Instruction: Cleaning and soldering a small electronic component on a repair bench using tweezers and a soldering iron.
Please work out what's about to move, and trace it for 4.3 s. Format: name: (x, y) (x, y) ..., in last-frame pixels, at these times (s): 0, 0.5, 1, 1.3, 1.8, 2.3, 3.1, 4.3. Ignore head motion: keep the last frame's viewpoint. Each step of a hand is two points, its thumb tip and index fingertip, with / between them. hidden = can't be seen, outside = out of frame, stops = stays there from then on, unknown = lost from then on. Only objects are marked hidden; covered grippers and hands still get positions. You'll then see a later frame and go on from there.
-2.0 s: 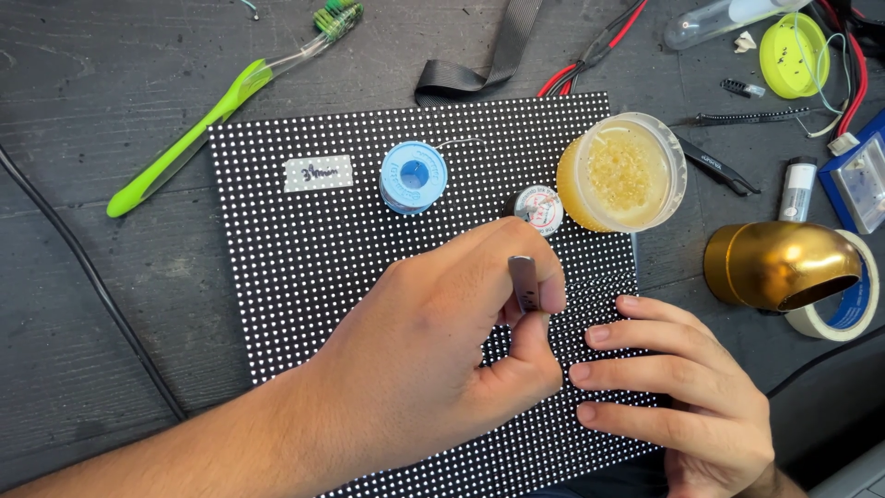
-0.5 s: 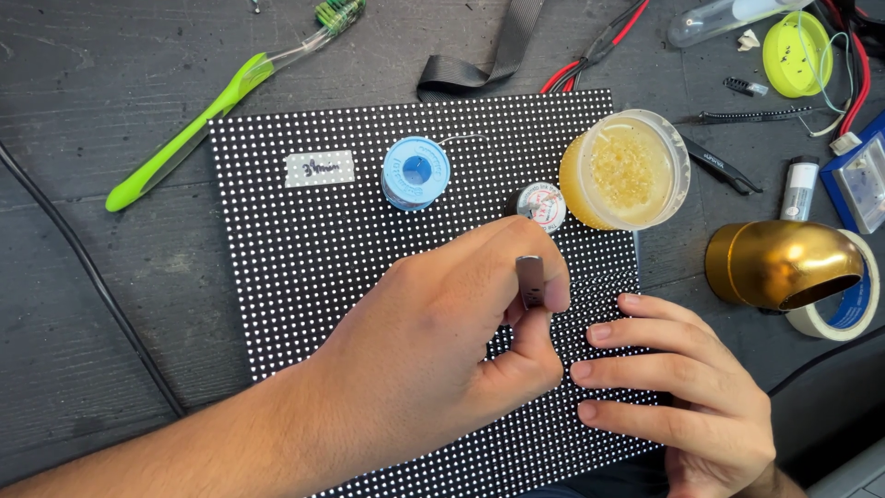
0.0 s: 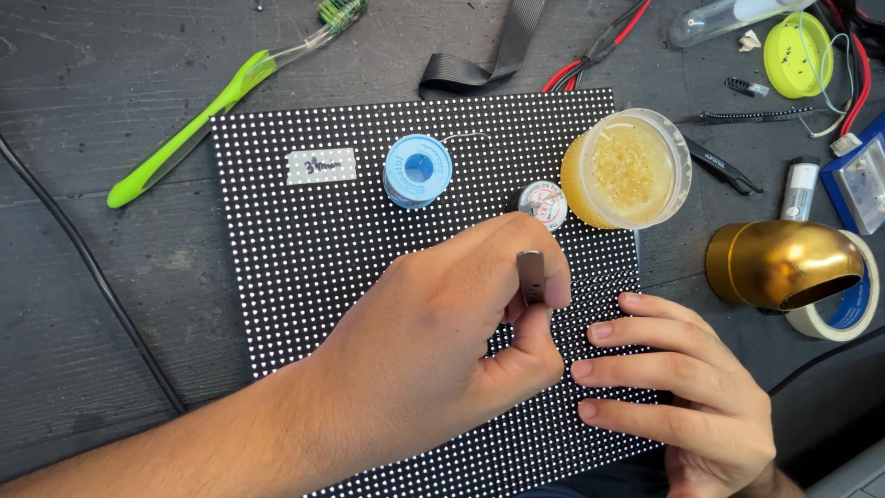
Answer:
silver metal tweezers: (531, 279) (532, 274) (512, 283) (496, 291) (461, 307) (422, 244) (453, 314) (443, 268)
left hand: (533, 315)/(546, 304) (533, 313)/(552, 302) outside outside (747, 462)/(724, 450) (523, 350)/(538, 299) (547, 360)/(545, 327) (522, 311)/(523, 308)
right hand: outside/(585, 414) outside/(587, 413) outside/(664, 430) outside outside outside/(751, 472) (816, 449)/(724, 384) (841, 467)/(746, 406)

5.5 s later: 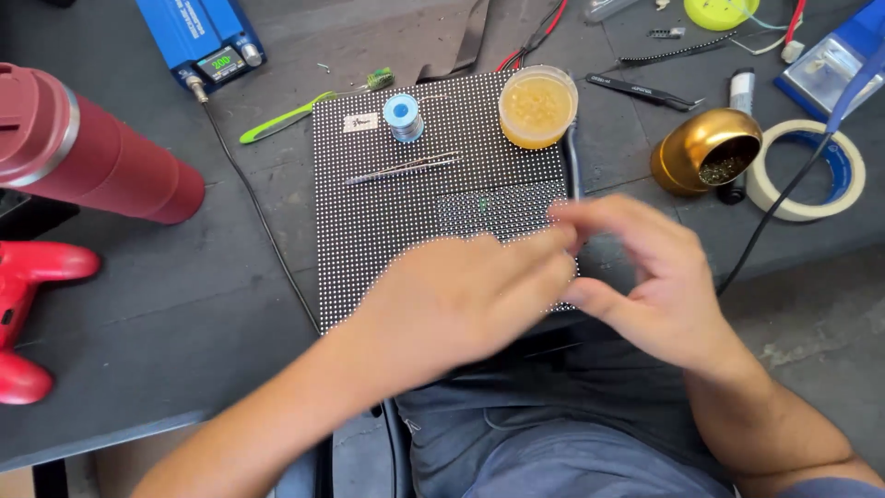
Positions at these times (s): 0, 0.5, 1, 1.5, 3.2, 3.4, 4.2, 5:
small black spool of copper wire with silver label: hidden (543, 313) (536, 333) (486, 305) (448, 305) stops
blue and yellow soldering iron: (861, 83) (861, 83) (861, 83) (861, 83) (861, 83) (861, 83) (870, 196) (238, 382)
left hand: (538, 287)/(553, 264) (511, 333)/(526, 298) (467, 349)/(467, 349) (374, 351)/(376, 359) (375, 328)/(383, 313) (375, 359)/(395, 327) (474, 456)/(468, 438) (199, 413)/(213, 391)
right hand: (567, 288)/(556, 212) (550, 341)/(555, 298) (526, 345)/(510, 307) (459, 309)/(457, 295) unknown

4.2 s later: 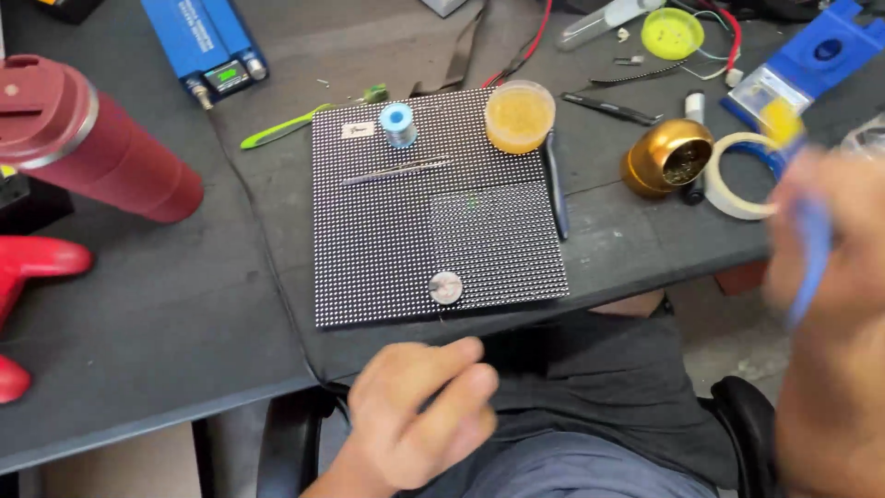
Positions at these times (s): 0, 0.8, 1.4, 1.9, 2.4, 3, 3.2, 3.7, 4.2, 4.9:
blue and yellow soldering iron: (799, 173) (247, 345) (245, 339) (267, 321) (286, 315) (290, 311) stops
light blue spool of solder wire: (398, 125) (398, 125) (402, 123) (536, 312) (532, 364) (494, 370) stops
left hand: (483, 389)/(479, 366) (228, 358)/(239, 341) (232, 340)/(244, 328) (264, 310)/(270, 309) (282, 296)/(285, 303) (285, 297)/(290, 301) (286, 297)/(292, 302) stops
right hand: (788, 202)/(783, 179) (433, 201)/(427, 176) (382, 129)/(428, 141) (495, 304)/(494, 274) (479, 341)/(480, 318) (452, 336)/(452, 329) stops

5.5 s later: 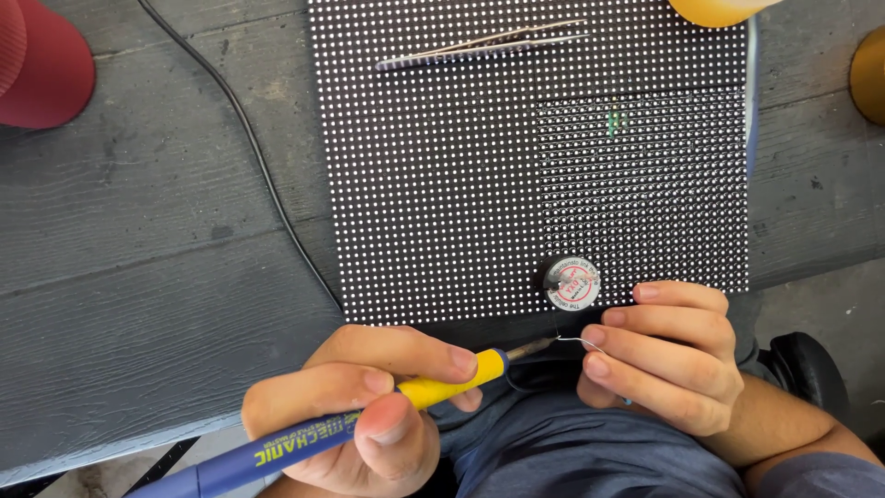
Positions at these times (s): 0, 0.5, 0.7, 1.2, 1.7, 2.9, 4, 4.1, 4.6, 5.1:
small black spool of copper wire with silver label: (571, 282) (571, 282) (571, 282) (571, 282) (571, 282) (581, 333) (491, 238) stops
blue and yellow soldering iron: (362, 415) (362, 418) (363, 419) outside outside (665, 463) hidden hidden hidden (516, 374)
light blue spool of solder wire: (628, 401) (630, 402) (630, 401) (751, 460) outside outside (852, 373) (837, 371) (869, 383) (834, 380)
left hand: (371, 422)/(364, 388) (371, 423)/(364, 390) (373, 421)/(365, 389) (327, 488)/(350, 447) outside (742, 438)/(750, 442) unknown
right hand: (594, 375)/(596, 361) (592, 379)/(598, 362) (593, 377)/(596, 363) (691, 417)/(718, 419) outside outside (789, 368)/(794, 333) (805, 367)/(823, 344) (853, 372)/(854, 360) (742, 338)/(770, 344)

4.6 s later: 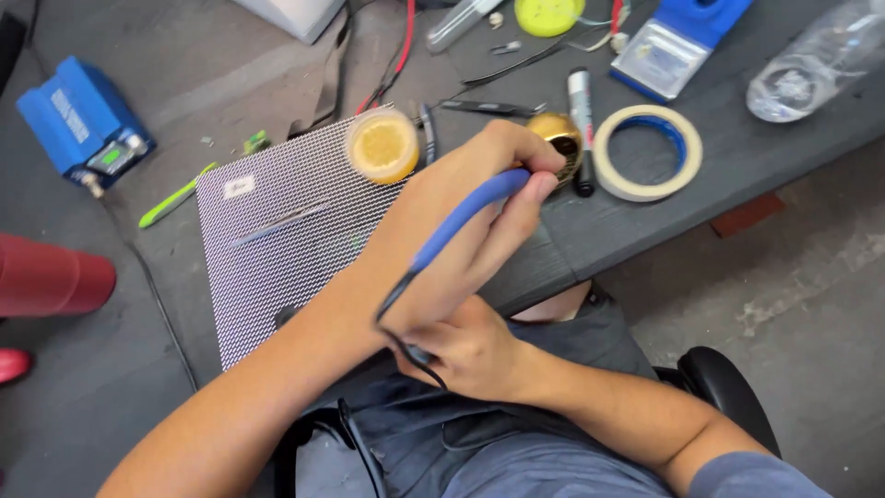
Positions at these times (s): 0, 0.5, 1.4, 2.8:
small black spool of copper wire with silver label: (286, 317) (286, 317) (255, 323) (204, 325)
blue and yellow soldering iron: (512, 181) (148, 359) (234, 358) (194, 423)
light blue spool of solder wire: (419, 354) (360, 352) (339, 377) (350, 380)
left hand: (538, 186)/(542, 173) (197, 367)/(198, 352) (250, 364)/(258, 367) (191, 447)/(147, 452)
right hand: (395, 349)/(411, 343) (338, 342)/(327, 340) (325, 356)/(323, 364) (347, 360)/(342, 365)

